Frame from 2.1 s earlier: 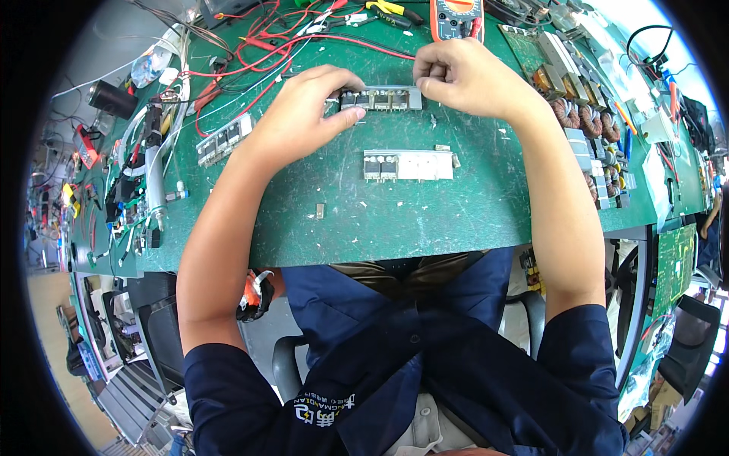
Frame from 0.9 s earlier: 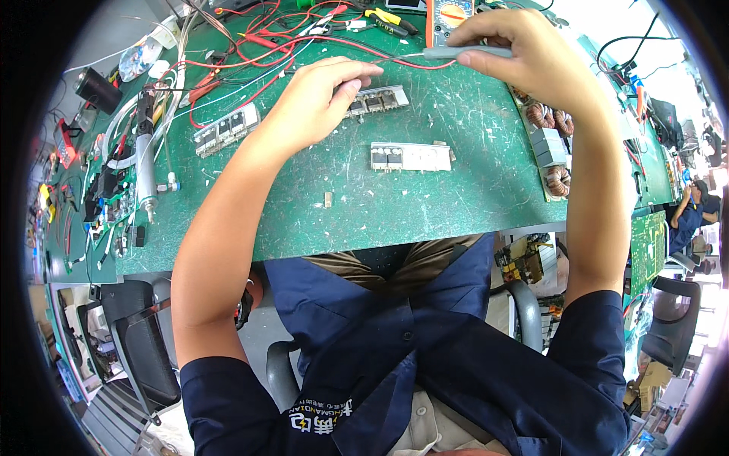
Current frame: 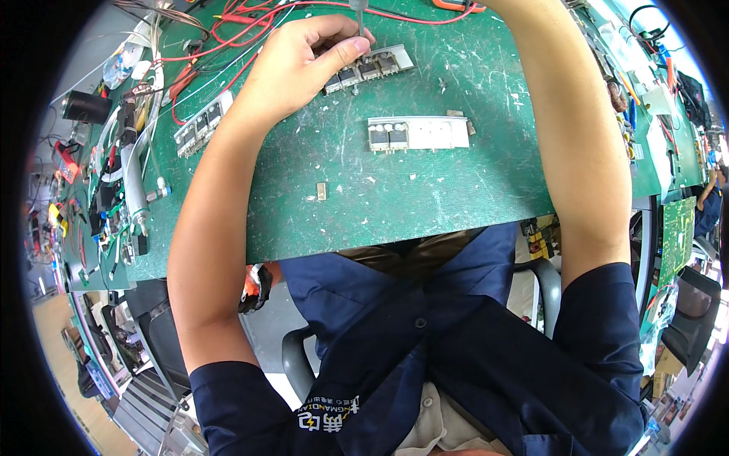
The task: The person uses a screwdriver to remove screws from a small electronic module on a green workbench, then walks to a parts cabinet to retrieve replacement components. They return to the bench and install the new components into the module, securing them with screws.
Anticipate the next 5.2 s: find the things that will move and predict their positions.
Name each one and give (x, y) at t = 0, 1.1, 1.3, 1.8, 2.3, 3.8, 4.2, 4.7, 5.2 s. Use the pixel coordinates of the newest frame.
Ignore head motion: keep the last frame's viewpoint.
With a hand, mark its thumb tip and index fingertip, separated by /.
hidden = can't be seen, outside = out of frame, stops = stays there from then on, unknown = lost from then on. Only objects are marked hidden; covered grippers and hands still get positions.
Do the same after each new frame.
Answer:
aluminium heat sink module with transistors: (367, 70) (361, 67) (363, 65) (374, 59) (377, 54) (383, 50) stops
grey screwdriver with red cap: (360, 7) outside outside outside outside outside outside outside outside
left hand: (364, 44)/(362, 40) (365, 47)/(356, 40) (360, 46)/(359, 35) (367, 26)/(357, 24) (373, 19)/(366, 14) (382, 16)/(370, 14) (385, 20)/(378, 22) (384, 19)/(379, 16) (387, 20)/(365, 21)

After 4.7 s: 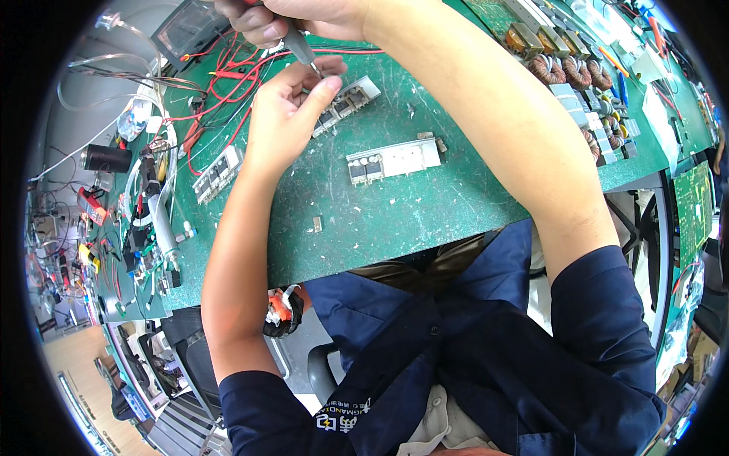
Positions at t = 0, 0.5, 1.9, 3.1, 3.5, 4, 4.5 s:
aluminium heat sink module with transistors: (343, 105) (345, 101) (333, 123) (343, 105) (344, 106) (346, 108) (343, 102)
grey screwdriver with red cap: (295, 40) (299, 36) (269, 74) (316, 41) (316, 44) (309, 43) (313, 53)
left hand: (336, 80)/(336, 74) (343, 76)/(328, 78) (332, 104)/(315, 107) (328, 88)/(340, 73) (337, 86)/(343, 77) (340, 80)/(342, 74) (339, 79)/(339, 76)
right hand: outside/(221, 20) (194, 1)/(218, 22) (181, 39)/(220, 35) outside/(254, 7) outside/(253, 17) outside/(242, 24) outside/(245, 29)

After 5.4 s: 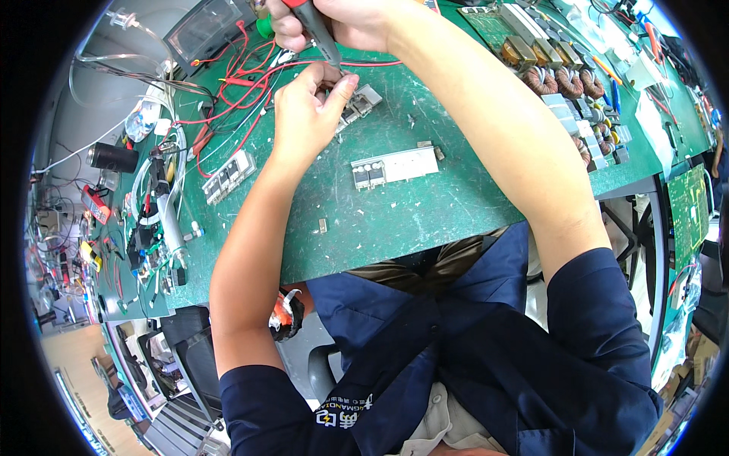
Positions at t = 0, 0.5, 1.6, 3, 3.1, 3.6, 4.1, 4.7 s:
grey screwdriver with red cap: (319, 34) (319, 32) (314, 42) (322, 50) (320, 47) (322, 50) (324, 51) (406, 63)
left hand: (353, 78)/(341, 82) (358, 71)/(350, 72) (354, 86)/(343, 84) (359, 84)/(355, 78) (357, 83)/(352, 80) (358, 88)/(353, 85) (363, 96)/(347, 91) (363, 103)/(349, 102)
right hand: outside outside/(258, 29) outside/(280, 12) outside/(277, 16) outside/(275, 16) outside/(276, 14) outside/(282, 18) (359, 67)/(371, 69)

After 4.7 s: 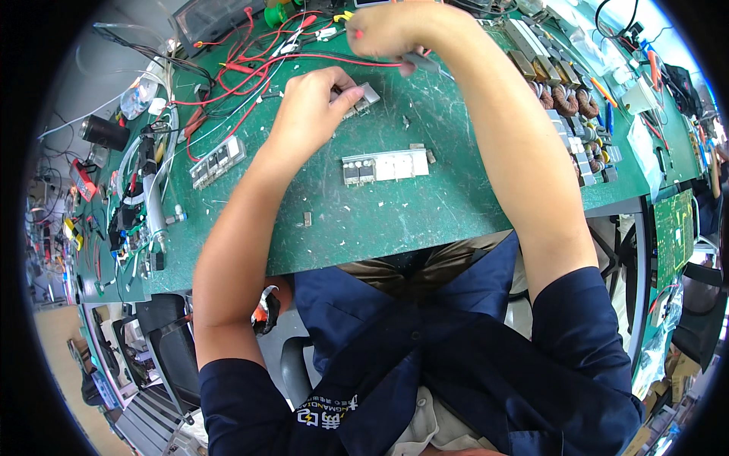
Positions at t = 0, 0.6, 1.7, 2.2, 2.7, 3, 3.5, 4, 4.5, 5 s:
grey screwdriver with red cap: (415, 58) (422, 91) (482, 28) (451, 78) (440, 76) (417, 67) (423, 78) (429, 80) (411, 66) (422, 78)
left hand: (366, 91)/(351, 89) (361, 90)/(348, 86) (367, 112)/(355, 94) (338, 110)/(344, 89) (341, 108)/(347, 87) (341, 108)/(347, 86) (343, 107)/(349, 86) stops
right hand: (368, 55)/(378, 60) (379, 82)/(367, 61) (471, 19)/outside (460, 90)/(440, 70) (446, 81)/(429, 68) (430, 61)/(426, 64) (433, 75)/(425, 71) (436, 74)/(426, 73) (424, 64)/(420, 61) (428, 79)/(421, 73)

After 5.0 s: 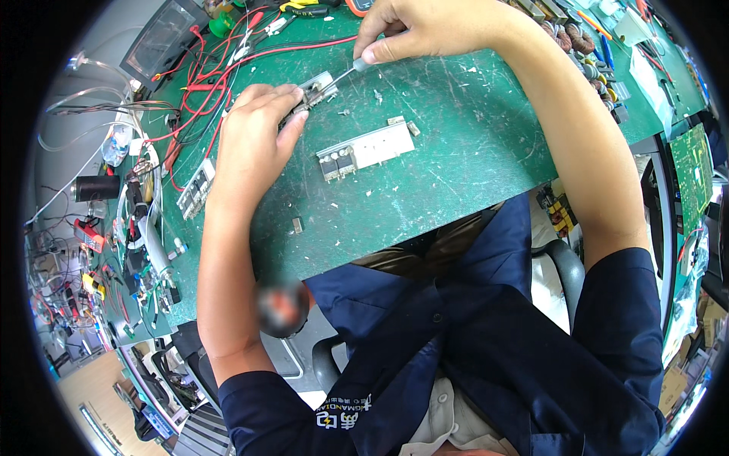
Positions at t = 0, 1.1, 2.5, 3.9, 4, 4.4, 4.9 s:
aluminium heat sink module with transistors: (311, 95) (307, 97) (320, 83) (315, 87) (311, 89) (305, 93) (289, 107)
grey screwdriver with red cap: (364, 62) (374, 70) (394, 56) (379, 69) (377, 70) (384, 66) (369, 69)
left hand: (298, 114)/(296, 92) (293, 97)/(292, 86) (315, 99)/(312, 79) (298, 91)/(296, 79) (295, 92)/(293, 82) (291, 92)/(290, 79) (291, 110)/(285, 100)
right hand: (369, 61)/(363, 57) (382, 68)/(380, 65) (405, 51)/(403, 48) (383, 69)/(370, 64) (384, 70)/(370, 65) (391, 63)/(378, 55) (343, 88)/(334, 61)

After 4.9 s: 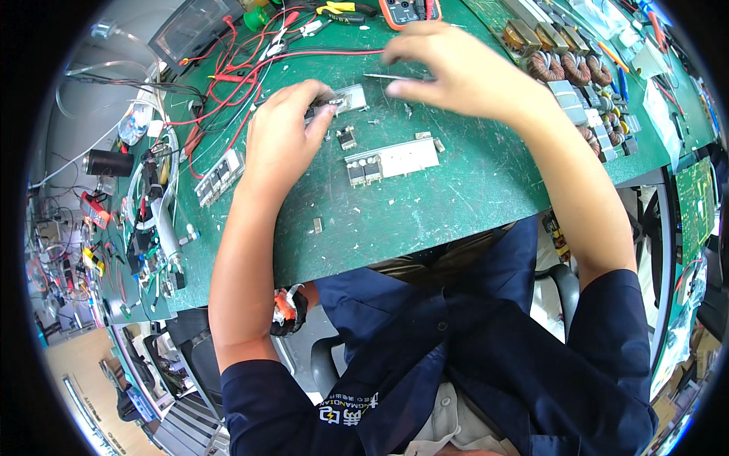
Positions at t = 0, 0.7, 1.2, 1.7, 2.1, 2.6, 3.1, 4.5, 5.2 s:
grey screwdriver with red cap: (412, 80) (459, 105) hidden hidden hidden hidden hidden hidden hidden
small black transistor: (346, 138) (346, 138) (346, 138) (346, 138) (346, 138) (346, 138) (351, 148) (318, 172) (322, 211)
small black transistor: hidden (329, 112) (352, 75) (346, 86) (329, 100) hidden hidden hidden hidden
left hand: (331, 107)/(326, 97) (322, 124)/(319, 114) (318, 123)/(322, 110) (316, 117)/(322, 94) (327, 109)/(323, 92) (326, 154)/(326, 134) (337, 152)/(330, 131) (307, 197)/(306, 178) (300, 255)/(292, 236)
right hand: (385, 94)/(380, 68) (335, 101)/(339, 92) (356, 70)/(363, 68) (352, 83)/(351, 80) (335, 93)/(330, 89) (353, 86)/(359, 84) (346, 98)/(345, 98) (340, 130)/(345, 132) (343, 153)/(346, 150)

